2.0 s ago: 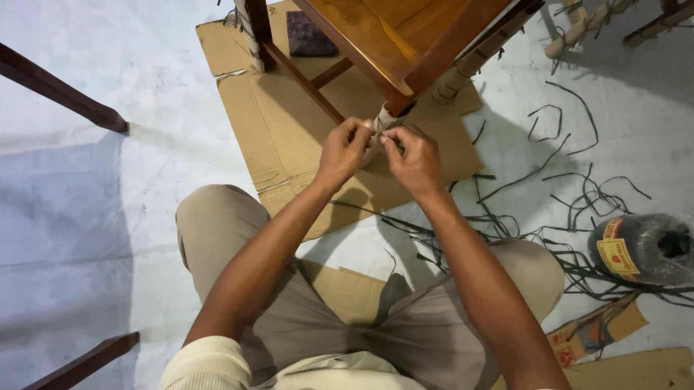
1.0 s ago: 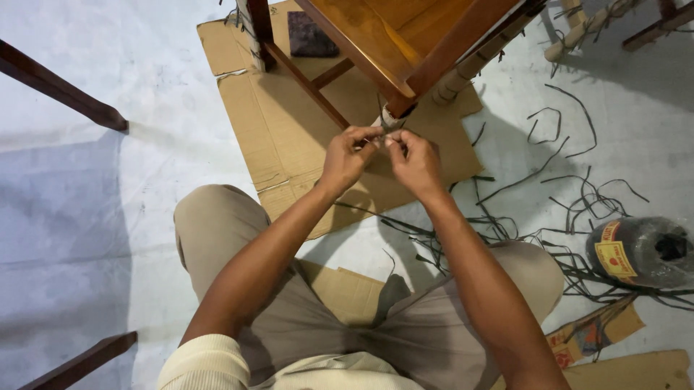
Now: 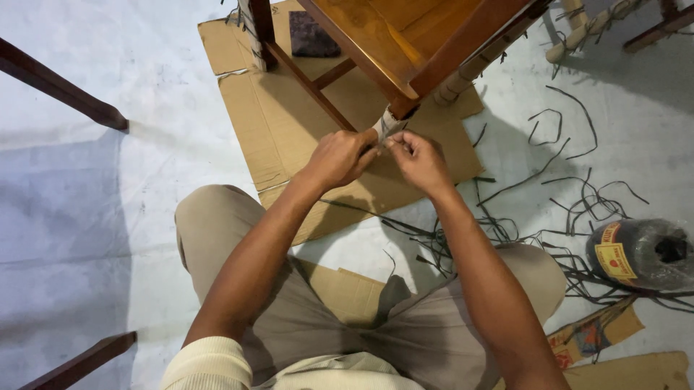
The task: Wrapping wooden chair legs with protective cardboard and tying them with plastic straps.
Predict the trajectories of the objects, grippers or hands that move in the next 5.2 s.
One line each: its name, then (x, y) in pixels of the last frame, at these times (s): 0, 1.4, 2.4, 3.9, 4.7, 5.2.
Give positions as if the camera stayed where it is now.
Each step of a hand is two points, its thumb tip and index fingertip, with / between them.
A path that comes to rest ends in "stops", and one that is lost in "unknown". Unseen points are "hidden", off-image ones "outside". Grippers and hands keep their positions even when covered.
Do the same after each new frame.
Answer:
left hand: (376, 151)/(371, 145) (366, 126)/(358, 126) (369, 144)/(375, 140) (380, 132)/(380, 140) stops
right hand: (390, 143)/(391, 144) (408, 132)/(407, 130) (407, 134)/(409, 135) (390, 140)/(391, 136) stops

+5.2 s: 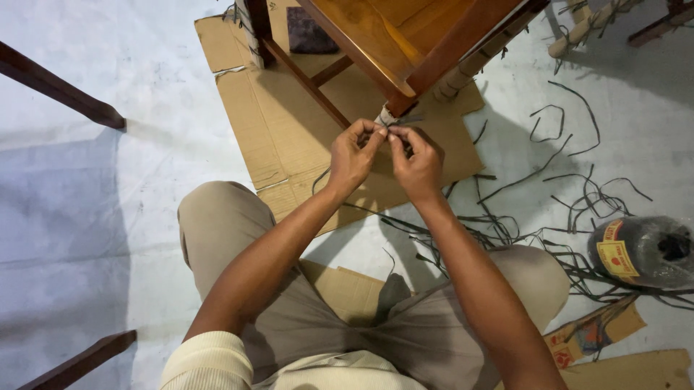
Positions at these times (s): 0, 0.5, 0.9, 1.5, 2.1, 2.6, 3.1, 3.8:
left hand: (383, 130)/(381, 135) (381, 130)/(379, 131) (374, 130)/(375, 123) (381, 125)/(380, 126) (377, 111)/(375, 121) (377, 106)/(375, 118) (379, 113)/(379, 120) (391, 140)/(377, 127)
right hand: (392, 135)/(393, 131) (389, 139)/(389, 131) (389, 138)/(388, 134) (390, 141)/(391, 138) (397, 149)/(403, 148) (393, 152)/(400, 155) (393, 153)/(398, 155) (406, 181)/(409, 178)

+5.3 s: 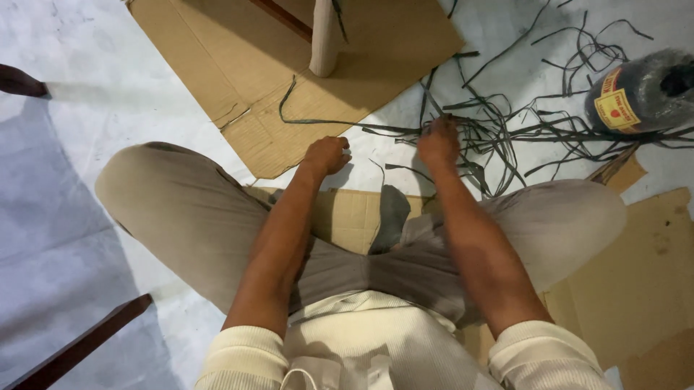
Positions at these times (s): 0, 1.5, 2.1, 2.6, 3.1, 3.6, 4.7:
black plastic strap: (434, 126) (364, 110) (354, 56) outside (348, 7) (341, 13) (323, 42)
left hand: (348, 158)/(345, 149) (354, 95)/(357, 101) (296, 32)/(302, 41) outside (313, 14)/outside (312, 33)/(309, 30) (325, 44)/(324, 52)
right hand: (423, 134)/(434, 126) (374, 121)/(370, 127) (404, 68)/(404, 70) outside (363, 7)/(367, 18) (373, 15)/(375, 26) (330, 65)/(334, 61)

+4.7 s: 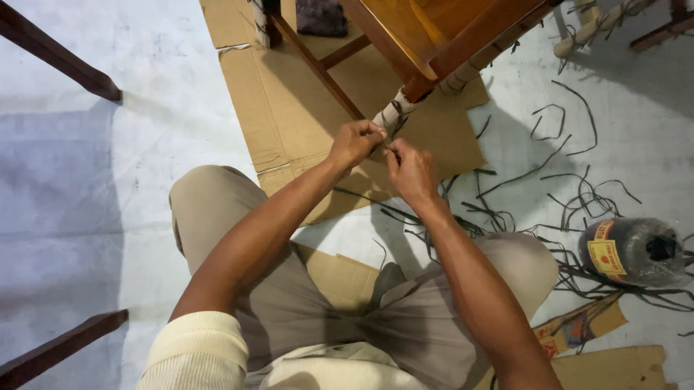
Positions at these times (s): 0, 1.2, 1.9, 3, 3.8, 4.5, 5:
left hand: (385, 133)/(382, 138) (380, 150)/(381, 149) (374, 144)/(373, 142) (377, 124)/(378, 132) (377, 129)/(379, 132) (374, 138)/(369, 136) (368, 128)/(363, 126)
right hand: (387, 152)/(392, 149) (385, 137)/(387, 135) (386, 147)/(379, 130) (385, 138)/(384, 132) (385, 138)/(384, 130) (385, 142)/(385, 134) (402, 132)/(405, 132)

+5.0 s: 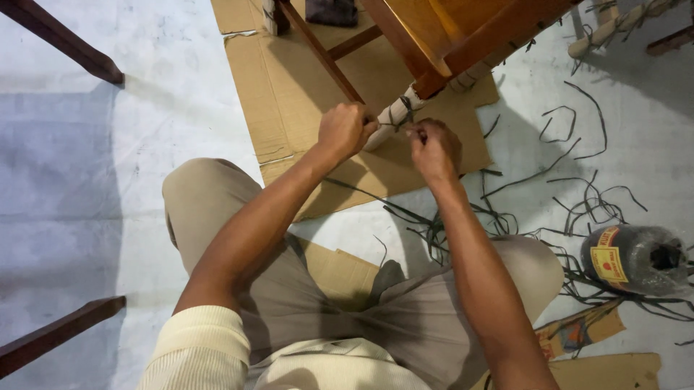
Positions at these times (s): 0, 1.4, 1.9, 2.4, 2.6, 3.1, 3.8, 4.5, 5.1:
left hand: (377, 125)/(372, 123) (381, 142)/(385, 136) (382, 137)/(382, 133) (385, 118)/(381, 122) (385, 123)/(382, 126) (387, 124)/(384, 128) (386, 121)/(385, 125) stops
right hand: (411, 131)/(415, 131) (395, 137)/(395, 131) (397, 136)/(395, 127) (396, 134)/(396, 128) (396, 136)/(395, 128) (397, 130)/(397, 127) (395, 129)/(404, 127) (395, 129)/(397, 125) (395, 132)/(393, 124)

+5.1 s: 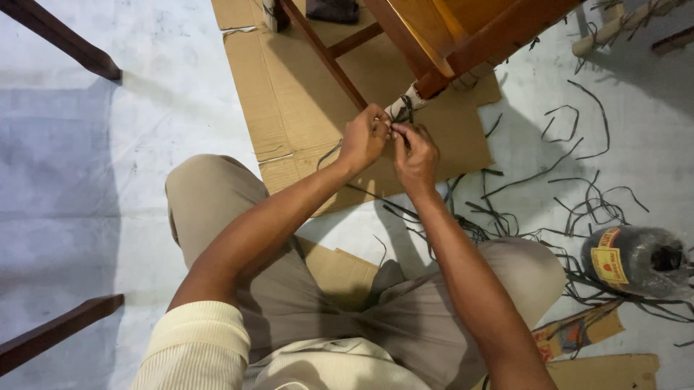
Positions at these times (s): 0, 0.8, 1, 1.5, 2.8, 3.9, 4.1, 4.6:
left hand: (385, 119)/(385, 121) (389, 128)/(391, 121) (391, 130)/(393, 123) (388, 125)/(387, 119) (389, 137)/(388, 129) (416, 219)/(414, 211) (417, 225)/(415, 222) (398, 237)/(408, 213)
right hand: (398, 134)/(396, 125) (399, 133)/(398, 129) (400, 134)/(398, 129) (398, 136)/(401, 135) (403, 155)/(406, 151) (521, 220)/(522, 222) (570, 239)/(570, 236) (548, 222)/(552, 218)

